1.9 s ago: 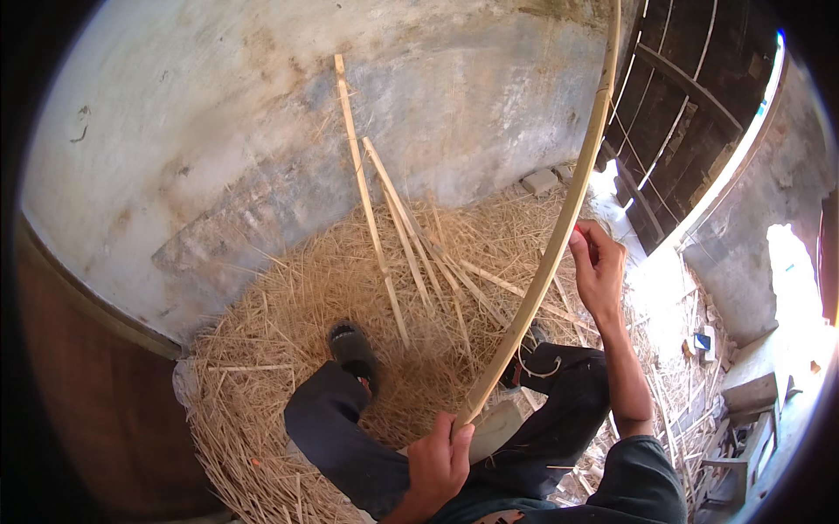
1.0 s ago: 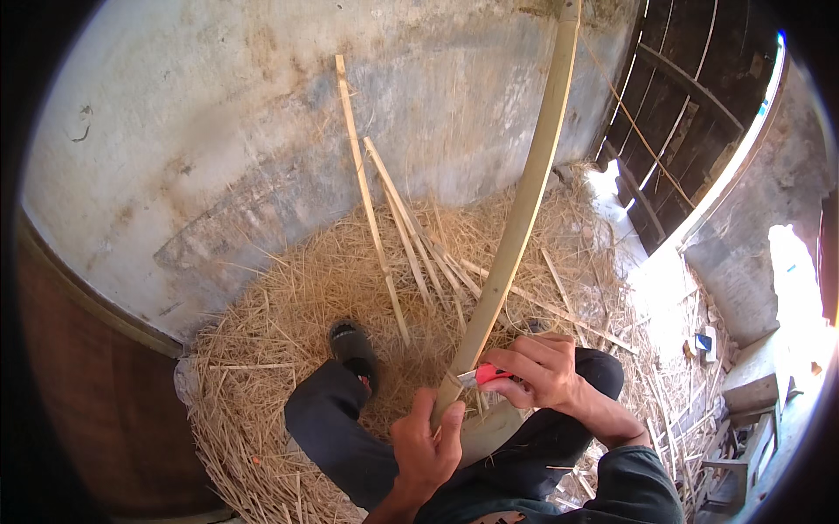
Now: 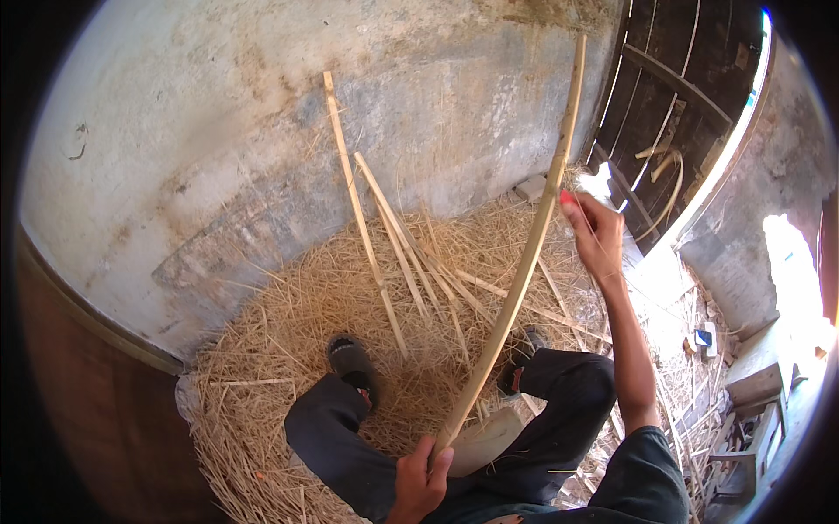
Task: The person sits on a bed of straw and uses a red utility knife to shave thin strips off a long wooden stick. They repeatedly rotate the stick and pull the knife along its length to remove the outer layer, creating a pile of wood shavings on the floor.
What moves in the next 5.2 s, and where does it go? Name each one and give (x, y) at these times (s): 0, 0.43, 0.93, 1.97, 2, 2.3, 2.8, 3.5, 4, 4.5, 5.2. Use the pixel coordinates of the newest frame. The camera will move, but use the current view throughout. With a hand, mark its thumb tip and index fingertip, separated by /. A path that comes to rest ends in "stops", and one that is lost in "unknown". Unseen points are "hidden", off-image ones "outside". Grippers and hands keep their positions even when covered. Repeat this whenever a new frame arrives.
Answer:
long bamboo stick: (524, 272) (531, 268) (509, 265) (504, 269) (503, 269) (497, 272) (458, 264) (468, 219) (470, 225) (464, 225) (501, 237)
red utility knife: (569, 202) (579, 185) (552, 234) (579, 208) (579, 208) (576, 208) (583, 205) (473, 353) (464, 359) (461, 359) (511, 280)
left hand: (446, 452)/(440, 446) (437, 444)/(434, 447) (421, 418)/(410, 414) (395, 409)/(382, 407) (394, 410)/(380, 407) (380, 411)/(369, 408) (359, 409)/(348, 411) (421, 385)/(433, 386) (431, 384)/(434, 377) (434, 383)/(429, 377) (444, 402)/(439, 400)
right hand: (564, 204)/(565, 196) (584, 183)/(565, 189) (571, 206)/(543, 215) (562, 195)/(558, 186) (562, 195)/(558, 187) (559, 205)/(555, 199) (571, 202)/(565, 181) (467, 366)/(470, 336) (460, 375)/(460, 342) (460, 370)/(461, 343) (503, 288)/(507, 268)

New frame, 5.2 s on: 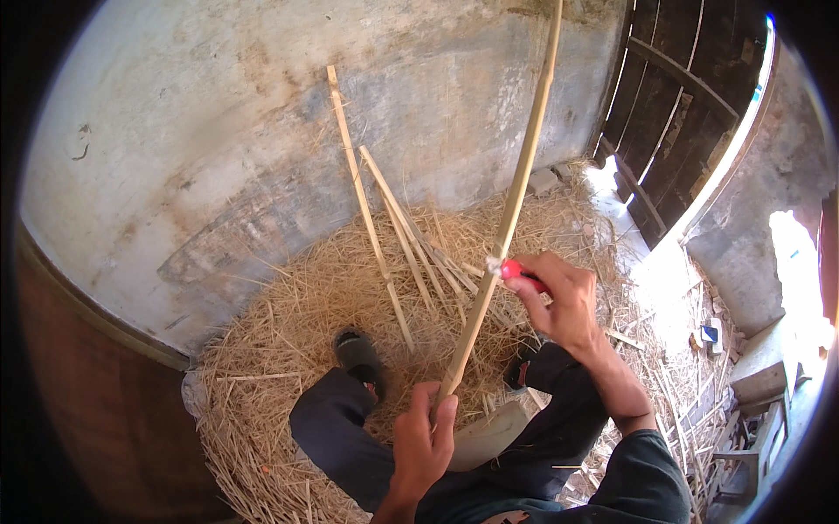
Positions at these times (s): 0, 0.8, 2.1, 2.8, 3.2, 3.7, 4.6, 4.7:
long bamboo stick: (507, 229) (520, 232) (510, 259) (512, 267) (518, 262) (483, 266) (484, 269) (477, 270)
red utility knife: (518, 272) (495, 364) (547, 231) (562, 185) (570, 197) (586, 201) (583, 191) (582, 193)
left hand: (449, 396)/(444, 394) (458, 391)/(456, 394) (443, 425)/(438, 434) (434, 444)/(433, 445) (426, 439)/(420, 444) (400, 427)/(391, 431) (372, 430)/(363, 435) (377, 429)/(368, 434)
right hand: (509, 280)/(513, 261) (483, 378)/(490, 348) (536, 235)/(541, 225) (555, 186)/(558, 181) (578, 181)/(555, 195) (558, 197)/(563, 177) (559, 196)/(552, 192) (557, 196)/(554, 186)

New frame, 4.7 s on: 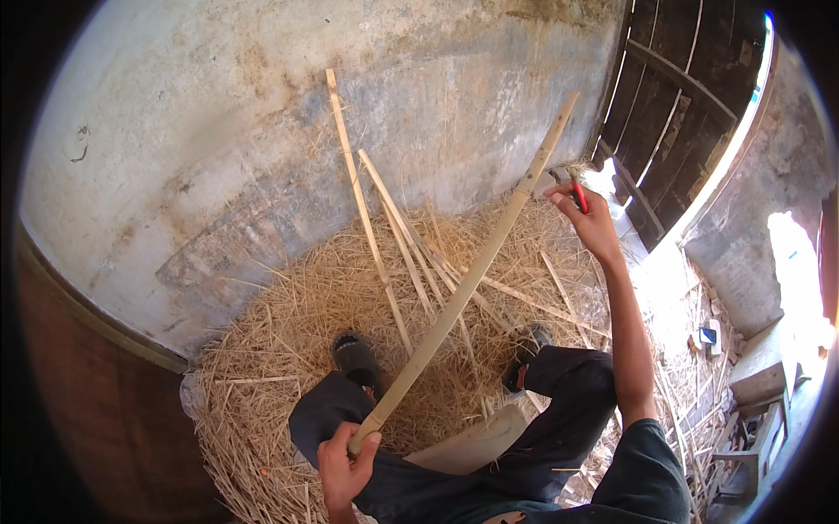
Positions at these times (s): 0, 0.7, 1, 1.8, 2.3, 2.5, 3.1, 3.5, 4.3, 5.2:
long bamboo stick: (475, 274) (499, 235) (498, 233) (477, 226) (484, 227) (505, 231) (497, 254) (491, 264) (468, 229) (478, 220)
red utility knife: (579, 196) (547, 234) (545, 240) (474, 377) (473, 377) (513, 319) (538, 212) (541, 174) (474, 364) (472, 365)
left hand: (375, 433)/(367, 438) (433, 398)/(441, 388) (460, 391)/(465, 384) (474, 387)/(458, 384) (463, 384)/(457, 388) (466, 397)/(461, 406) (452, 420)/(448, 435) (445, 432)/(442, 442) (468, 387)/(451, 389) (449, 384)/(447, 388)
right hand: (554, 199)/(552, 190) (497, 253)/(502, 207) (514, 253)/(514, 213) (468, 390)/(469, 357) (469, 386)/(472, 358) (497, 334)/(505, 309) (527, 217)/(532, 204) (533, 175)/(537, 168) (469, 376)/(472, 353) (467, 377)/(469, 353)

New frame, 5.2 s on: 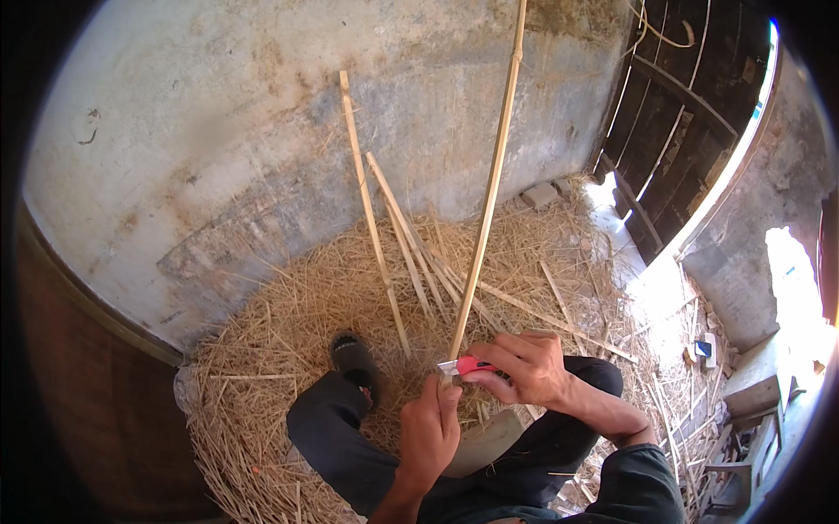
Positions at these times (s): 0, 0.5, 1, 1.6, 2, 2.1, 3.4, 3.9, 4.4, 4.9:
long bamboo stick: (485, 225) (478, 233) (494, 263) (502, 263) (510, 222) (510, 215) (487, 261) (473, 252) (427, 223) (446, 265)
red utility knife: (475, 365) (481, 329) (529, 215) (543, 187) (541, 215) (535, 228) (508, 254) (504, 246) (548, 236) (538, 231)
left hand: (451, 384)/(449, 388) (445, 389)/(443, 399) (450, 413)/(444, 422) (454, 419)/(442, 416) (466, 392)/(433, 353) (481, 364)/(449, 317) (466, 311)/(483, 336) (462, 294)/(465, 307) (435, 233)/(413, 241) (451, 275)/(430, 277)
right hand: (469, 377)/(472, 353) (474, 342)/(477, 321) (519, 218)/(522, 210) (537, 191)/(538, 187) (527, 219)/(530, 205) (519, 234)/(523, 216) (499, 258)/(512, 240) (503, 236)/(491, 249) (533, 247)/(515, 223) (512, 228)/(509, 234)

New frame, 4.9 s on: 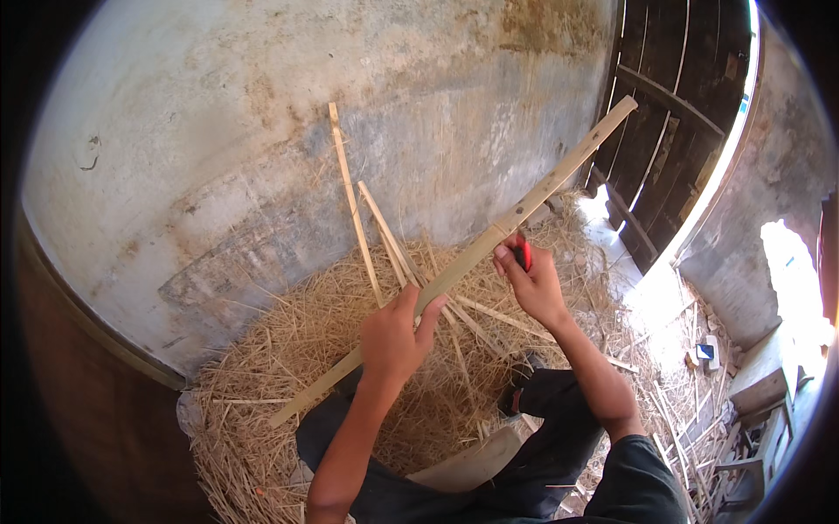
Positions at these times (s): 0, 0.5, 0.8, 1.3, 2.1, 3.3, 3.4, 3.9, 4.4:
long bamboo stick: (435, 290) (418, 308) (421, 322) (454, 357) (449, 355) (452, 376) (450, 386) (442, 426) (437, 410)
red utility knife: (523, 253) (510, 279) (539, 261) (547, 273) (531, 305) (516, 297) (525, 288) (567, 219) (548, 253)
left hand: (440, 300)/(420, 302) (404, 330)/(383, 340) (389, 352)/(385, 381) (405, 395)/(423, 422) (446, 370)/(452, 383) (450, 388)/(441, 398) (449, 397)/(442, 408) (441, 437)/(435, 429) (426, 420)/(434, 426)
right hand: (498, 252)/(496, 257) (494, 283)/(483, 276) (510, 263)/(505, 262) (504, 278)/(498, 271) (517, 324)/(517, 298) (500, 315)/(505, 294) (513, 294)/(519, 273) (558, 220)/(565, 216) (550, 248)/(538, 257)

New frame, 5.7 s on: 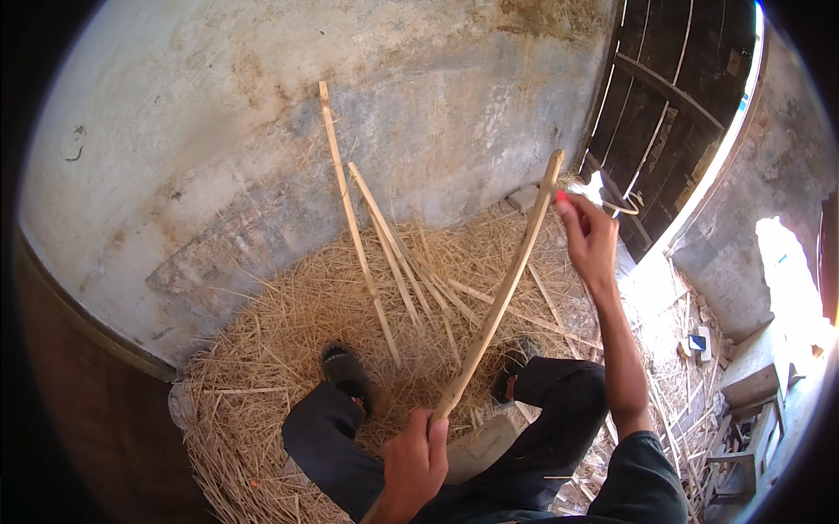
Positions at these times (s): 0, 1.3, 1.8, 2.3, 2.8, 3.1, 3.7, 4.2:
long bamboo stick: (443, 409) (434, 383) (434, 410) (419, 424) (403, 392) (424, 389) (431, 392) (425, 413)
red utility knife: (564, 200) (478, 357) (538, 240) (552, 223) (486, 354) (473, 371) (481, 365) (516, 299)
left hand: (440, 418)/(437, 423) (437, 393)/(434, 398) (436, 422)/(427, 426) (420, 434)/(415, 441) (411, 402)/(403, 404) (430, 401)/(420, 399) (436, 409)/(427, 412) (429, 424)/(425, 432)
right hand: (562, 202)/(562, 197) (471, 366)/(477, 341) (523, 249)/(526, 238) (558, 199)/(536, 221) (473, 363)/(473, 343) (462, 387)/(464, 358) (468, 380)/(472, 354) (502, 308)/(506, 288)

